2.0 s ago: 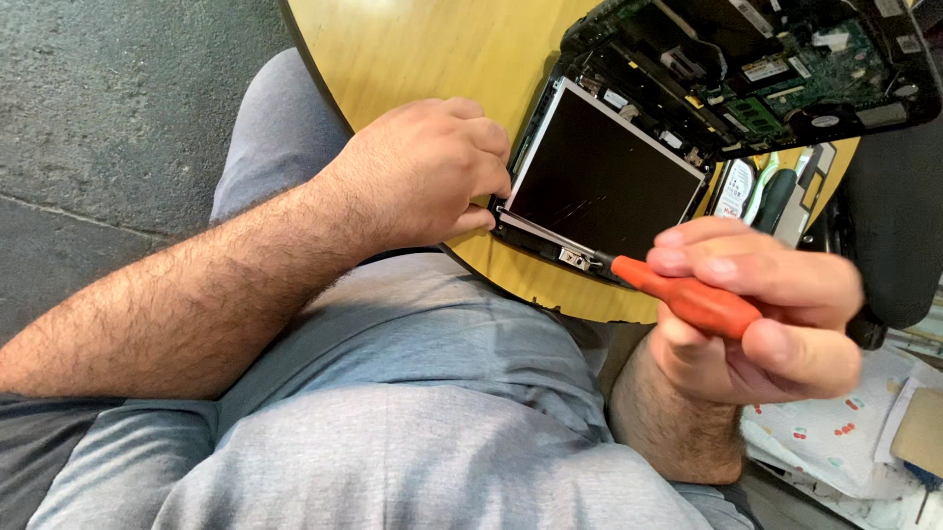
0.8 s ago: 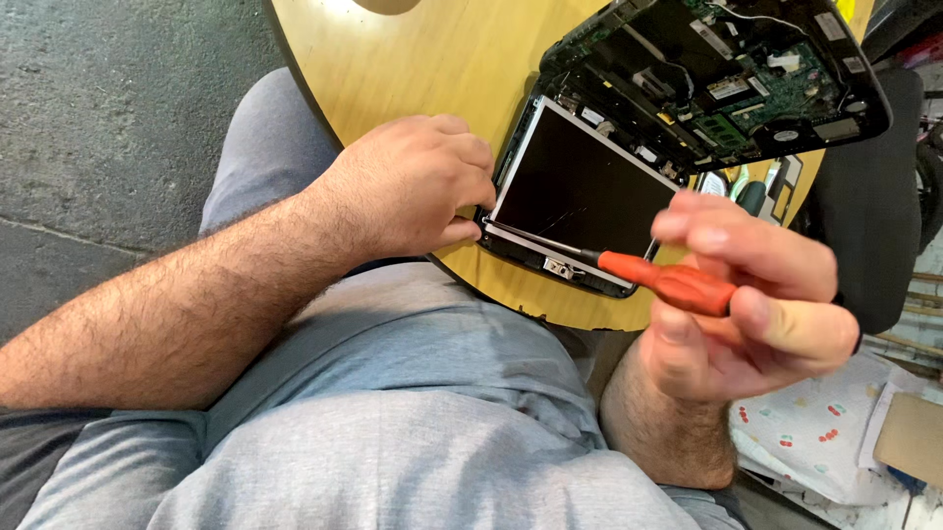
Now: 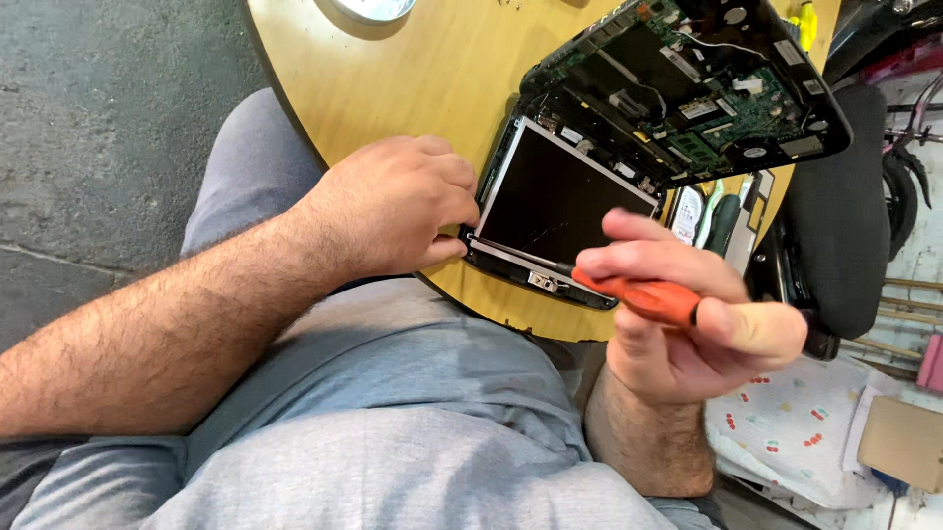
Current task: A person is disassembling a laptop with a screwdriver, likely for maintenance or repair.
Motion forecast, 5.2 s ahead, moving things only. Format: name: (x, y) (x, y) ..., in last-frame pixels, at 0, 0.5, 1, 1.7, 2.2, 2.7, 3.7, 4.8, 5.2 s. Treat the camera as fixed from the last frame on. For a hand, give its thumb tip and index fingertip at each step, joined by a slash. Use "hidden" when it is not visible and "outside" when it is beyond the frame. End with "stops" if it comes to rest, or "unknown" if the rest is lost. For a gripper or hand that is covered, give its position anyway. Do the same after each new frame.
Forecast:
orange-handled screwdriver: (592, 278) (592, 278) (594, 268) (582, 290) (599, 269) (592, 276) (595, 278) (681, 307) (804, 408)
right hand: (642, 320)/(701, 303) (619, 313)/(714, 323) (627, 314)/(710, 297) (604, 332)/(666, 330) (629, 319)/(715, 279) (622, 315)/(692, 306) (612, 298)/(692, 302) (734, 356)/(824, 356) (871, 472)/outside

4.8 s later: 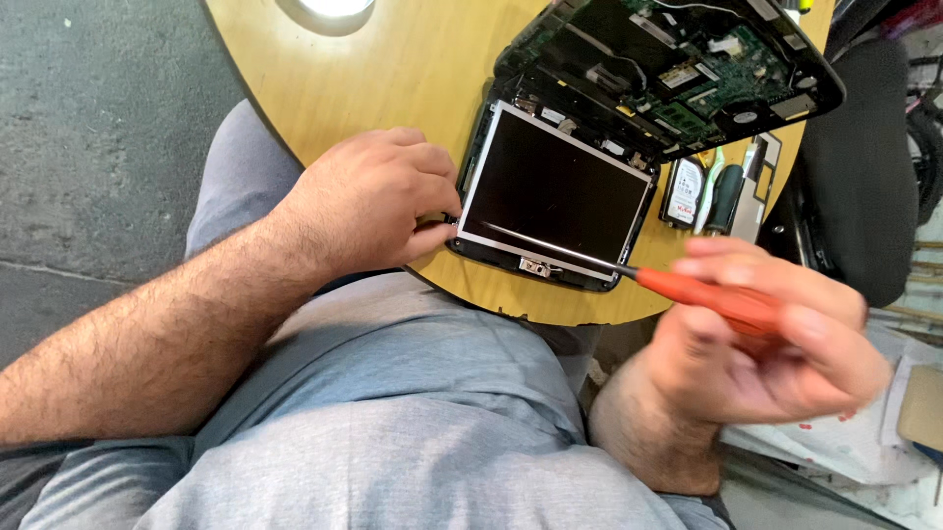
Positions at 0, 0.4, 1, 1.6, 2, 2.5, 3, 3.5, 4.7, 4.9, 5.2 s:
orange-handled screwdriver: (648, 278) (804, 377) (842, 370) (810, 343) (819, 337) (816, 335) (808, 332) (804, 342) (757, 349) stops
left hand: (454, 234)/(442, 224) (450, 223)/(448, 226) (448, 197)/(457, 195) (446, 191)/(455, 194) (442, 193)/(452, 192) (445, 192)/(453, 192) (445, 192)/(454, 191) (460, 194)/(467, 191) (615, 307)/(606, 331) (612, 308)/(600, 332) (606, 309)/(598, 327)
right hand: (701, 324)/(794, 319) (876, 440)/outside (877, 403)/(909, 418) (834, 359)/(866, 377) (847, 355)/(872, 371) (850, 360)/(875, 375) (845, 357)/(864, 368) (860, 379)/(874, 385) (839, 379)/(858, 363) stops

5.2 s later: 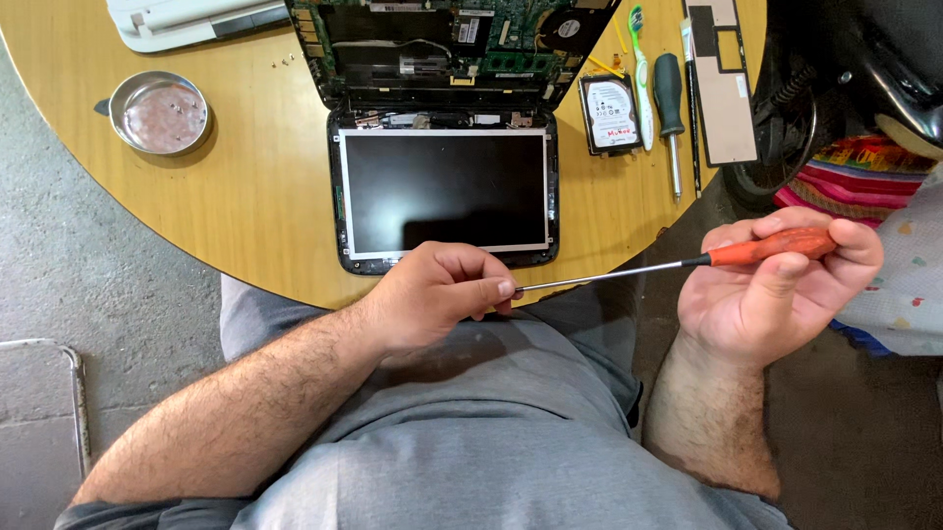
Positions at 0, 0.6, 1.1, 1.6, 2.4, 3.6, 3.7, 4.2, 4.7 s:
orange-handled screwdriver: (701, 259) (714, 280) (714, 294) (718, 320) (711, 336) (750, 270) (751, 264) (752, 251) (737, 232)
left hand: (511, 283)/(512, 304) (502, 304)/(506, 302) (504, 306)/(508, 303) (502, 298)/(505, 294) (503, 289)/(505, 286) (530, 230)/(535, 232) (528, 224)/(544, 221) (541, 223)/(547, 205) (534, 243)/(540, 209)
right hand: (801, 261)/(838, 226) (816, 288)/(867, 253) (823, 306)/(880, 280) (821, 354)/(897, 329) (767, 370)/(931, 393) (806, 307)/(904, 307) (800, 299)/(874, 294) (801, 275)/(832, 266) (777, 265)/(839, 272)

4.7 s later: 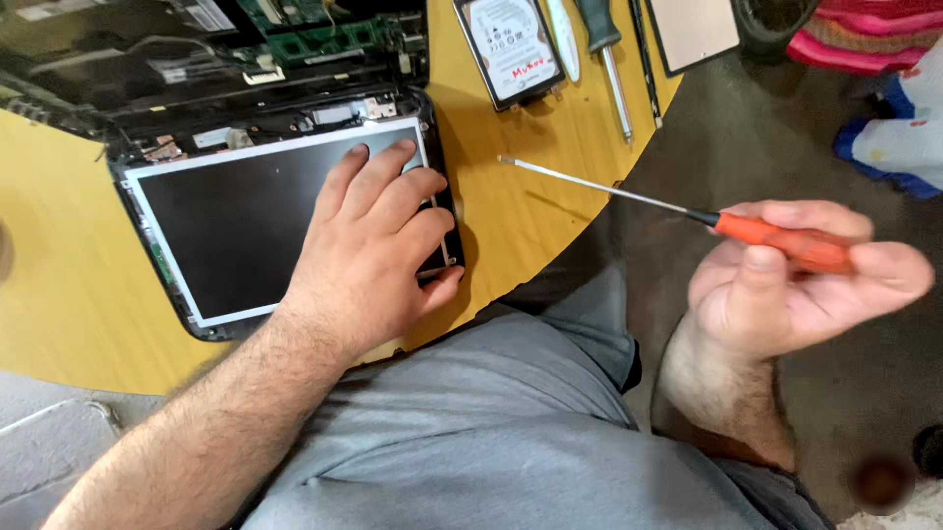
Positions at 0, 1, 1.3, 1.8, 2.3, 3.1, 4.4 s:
orange-handled screwdriver: (704, 218) (531, 200) (518, 199) (498, 194) stops
partly disassembled black laptop: (273, 118) (273, 118) (273, 118) (269, 135) (259, 144) (236, 159) (199, 170)
left hand: (447, 264)/(439, 224) (447, 281)/(434, 226) (282, 296)/(249, 255) (251, 317)/(190, 280) (248, 319)/(175, 298) (223, 333)/(168, 339) (181, 364)/(122, 342)
right hand: (771, 253)/(866, 255) (538, 229)/(538, 242) (524, 232)/(527, 227) (447, 284)/(455, 282) (448, 269)/(447, 258) (443, 303)/(441, 254) (430, 254)/(423, 272)

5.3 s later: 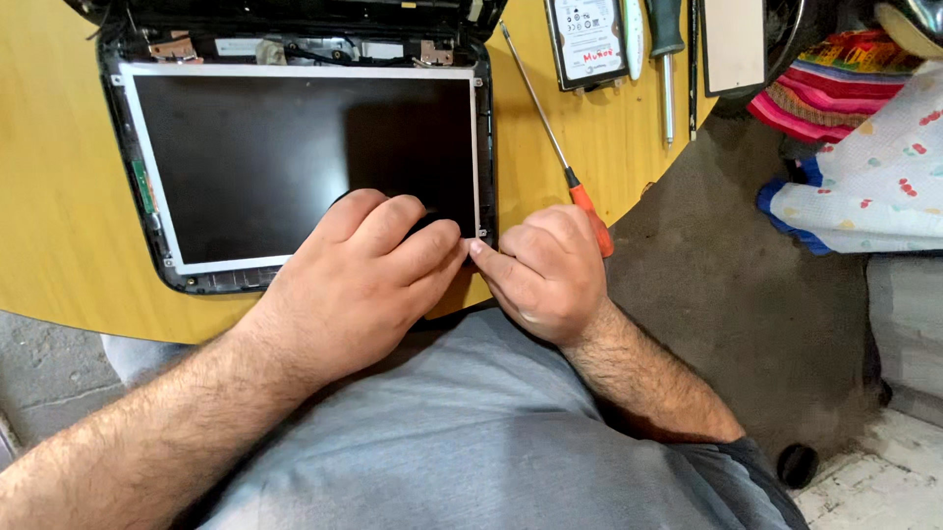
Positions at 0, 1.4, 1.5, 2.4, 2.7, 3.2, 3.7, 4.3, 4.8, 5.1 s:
orange-handled screwdriver: (567, 171) (567, 171) (567, 171) (691, 221) (744, 287) (689, 284) (686, 274) (677, 297) (686, 300) (660, 300)
left hand: (437, 262)/(462, 246) (439, 253)/(453, 241) (454, 250)/(453, 245) (445, 253)/(445, 254) (447, 253)/(451, 255) (415, 237)/(462, 217) (475, 239)/(453, 245) (475, 228)/(449, 241) (472, 240)/(447, 240) (462, 233)/(442, 241)
right hand: (478, 241)/(471, 244) (591, 257)/(628, 180) (576, 273)/(598, 191) (736, 265)/(781, 251) (845, 338)/(891, 299) (798, 301)/(827, 261) (794, 289)/(837, 249) (768, 332)/(895, 309) (766, 331)/(900, 324) (731, 326)/(887, 331)

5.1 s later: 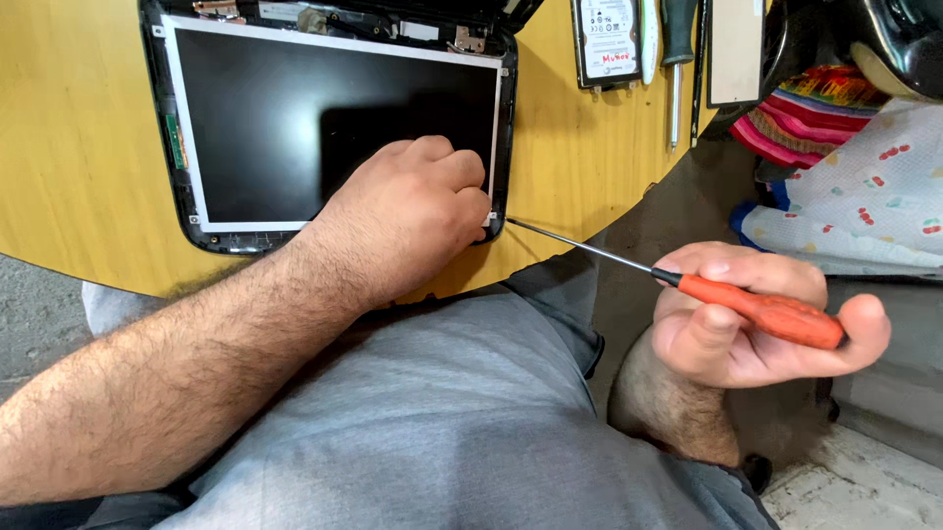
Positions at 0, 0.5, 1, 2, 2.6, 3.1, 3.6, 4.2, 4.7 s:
orange-handled screwdriver: (675, 278) (662, 275) (658, 275) (623, 276) (617, 284) (637, 253) (639, 287) (615, 288) (616, 291)
left hand: (475, 216)/(456, 223) (435, 222)/(450, 231) (436, 220)/(451, 231) (439, 222)/(451, 231) (470, 223)/(455, 226) (474, 223)/(456, 225) (535, 247)/(517, 232) (529, 231)/(517, 224) (537, 233)/(519, 226)
right hand: (730, 312)/(871, 315) (709, 307)/(843, 308) (703, 309)/(837, 310) (684, 336)/(790, 343) (634, 340)/(769, 339) (664, 295)/(818, 298) (684, 331)/(782, 319) (621, 316)/(703, 318) (662, 319)/(734, 307)

